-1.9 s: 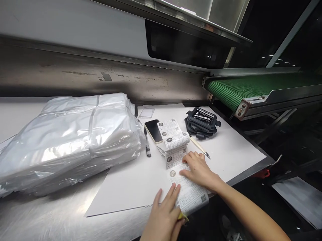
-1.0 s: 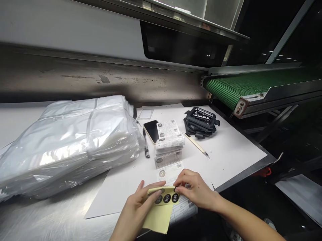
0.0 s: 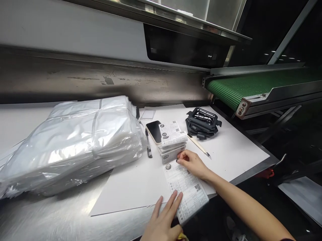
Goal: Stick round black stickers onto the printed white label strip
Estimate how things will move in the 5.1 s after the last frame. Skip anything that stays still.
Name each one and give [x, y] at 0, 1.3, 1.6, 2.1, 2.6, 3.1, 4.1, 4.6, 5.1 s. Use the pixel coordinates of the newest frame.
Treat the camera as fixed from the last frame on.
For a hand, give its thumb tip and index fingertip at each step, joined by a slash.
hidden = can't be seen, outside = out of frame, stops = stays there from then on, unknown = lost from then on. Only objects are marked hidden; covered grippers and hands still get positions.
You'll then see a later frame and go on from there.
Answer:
yellow sticker backing sheet: [182, 237] [191, 218] [177, 216] [169, 203] [168, 206] [165, 205] [168, 205] [166, 202] [172, 215]
printed white label strip: [177, 167] [176, 161] [175, 163] [171, 155] [171, 155] [171, 155] [171, 155] [171, 155] [180, 167]
round black sticker: [178, 160] [174, 171] hidden hidden hidden hidden hidden hidden hidden
round black sticker: hidden hidden hidden [171, 181] [170, 182] [166, 182] [168, 182] [179, 174] [166, 149]
left hand: [173, 230]/[173, 240] [181, 215]/[185, 221] [177, 196]/[180, 195] [171, 181]/[175, 183] [167, 178]/[173, 179] [165, 177]/[170, 178] [168, 176]/[169, 185] [165, 182]/[165, 195] unknown
right hand: [178, 161]/[181, 162] [172, 167]/[179, 158] [184, 161]/[180, 162] [172, 183]/[169, 175] [170, 181]/[168, 177] [169, 180]/[167, 179] [170, 181]/[170, 182] [181, 168]/[179, 171] [167, 146]/[168, 149]

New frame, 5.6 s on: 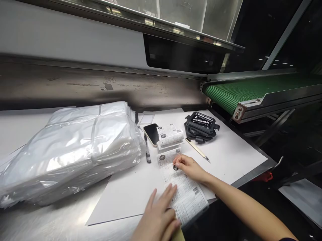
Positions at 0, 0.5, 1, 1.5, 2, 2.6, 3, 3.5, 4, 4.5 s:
yellow sticker backing sheet: [179, 235] [190, 240] outside [189, 240] [173, 215] [177, 219] [177, 217] [176, 218] [192, 234] [198, 231]
printed white label strip: [175, 171] [174, 166] [174, 171] [175, 173] [173, 163] [173, 163] [173, 163] [173, 163] [176, 170] [174, 167]
round black sticker: [176, 167] [166, 171] [165, 170] [167, 167] stops
round black sticker: hidden hidden hidden hidden hidden [172, 191] [172, 189] [172, 191] [177, 171] [173, 179]
left hand: [176, 213]/[172, 221] [184, 226]/[183, 232] [184, 224]/[183, 231] [183, 214]/[183, 225] [171, 186]/[164, 203] [174, 193]/[174, 204] [172, 189]/[166, 203] [171, 189]/[166, 204] [180, 224]/[181, 232] [196, 221]/[189, 227]
right hand: [177, 165]/[177, 168] [168, 167]/[168, 170] [165, 166]/[172, 161] [172, 157]/[174, 159] [178, 201]/[178, 197] [176, 188]/[174, 191] [176, 187]/[175, 190] [177, 187]/[175, 192] [179, 168]/[180, 172] [174, 175]/[176, 177]

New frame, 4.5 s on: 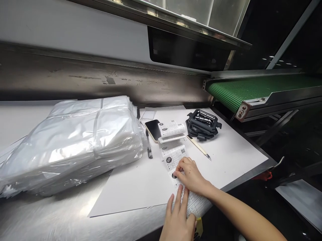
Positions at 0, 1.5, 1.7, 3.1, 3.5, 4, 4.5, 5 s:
yellow sticker backing sheet: [198, 226] [170, 193] [171, 199] [170, 215] [166, 208] [177, 219] [188, 229] [186, 226]
round black sticker: hidden hidden hidden [170, 188] [175, 181] [178, 173] [176, 176] [178, 171]
left hand: [197, 216]/[189, 223] [161, 177]/[162, 180] [168, 183]/[165, 189] [169, 185]/[160, 198] [161, 183]/[155, 198] [185, 219]/[185, 224] [185, 212]/[186, 212] [183, 199]/[183, 192]
right hand: [175, 171]/[177, 174] [175, 180]/[175, 175] [175, 178]/[182, 188] [171, 188]/[172, 190] [179, 180]/[177, 184] [180, 168]/[181, 171] [176, 173]/[183, 162] [183, 193]/[181, 195]

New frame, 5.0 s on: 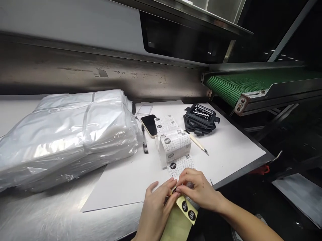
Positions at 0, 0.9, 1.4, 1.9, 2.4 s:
yellow sticker backing sheet: [180, 220] [185, 221] [191, 226] [191, 220] [175, 209]
round black sticker: [175, 189] [177, 193] [179, 159] [174, 165] hidden
left hand: [178, 193]/[179, 186] [175, 187]/[181, 190] [184, 209]/[181, 215] [183, 200]/[182, 206] [168, 185]/[173, 179]
right hand: [178, 188]/[176, 189] [180, 199]/[179, 202] [183, 157]/[182, 160] [174, 162]/[175, 163] [182, 165]/[180, 163]

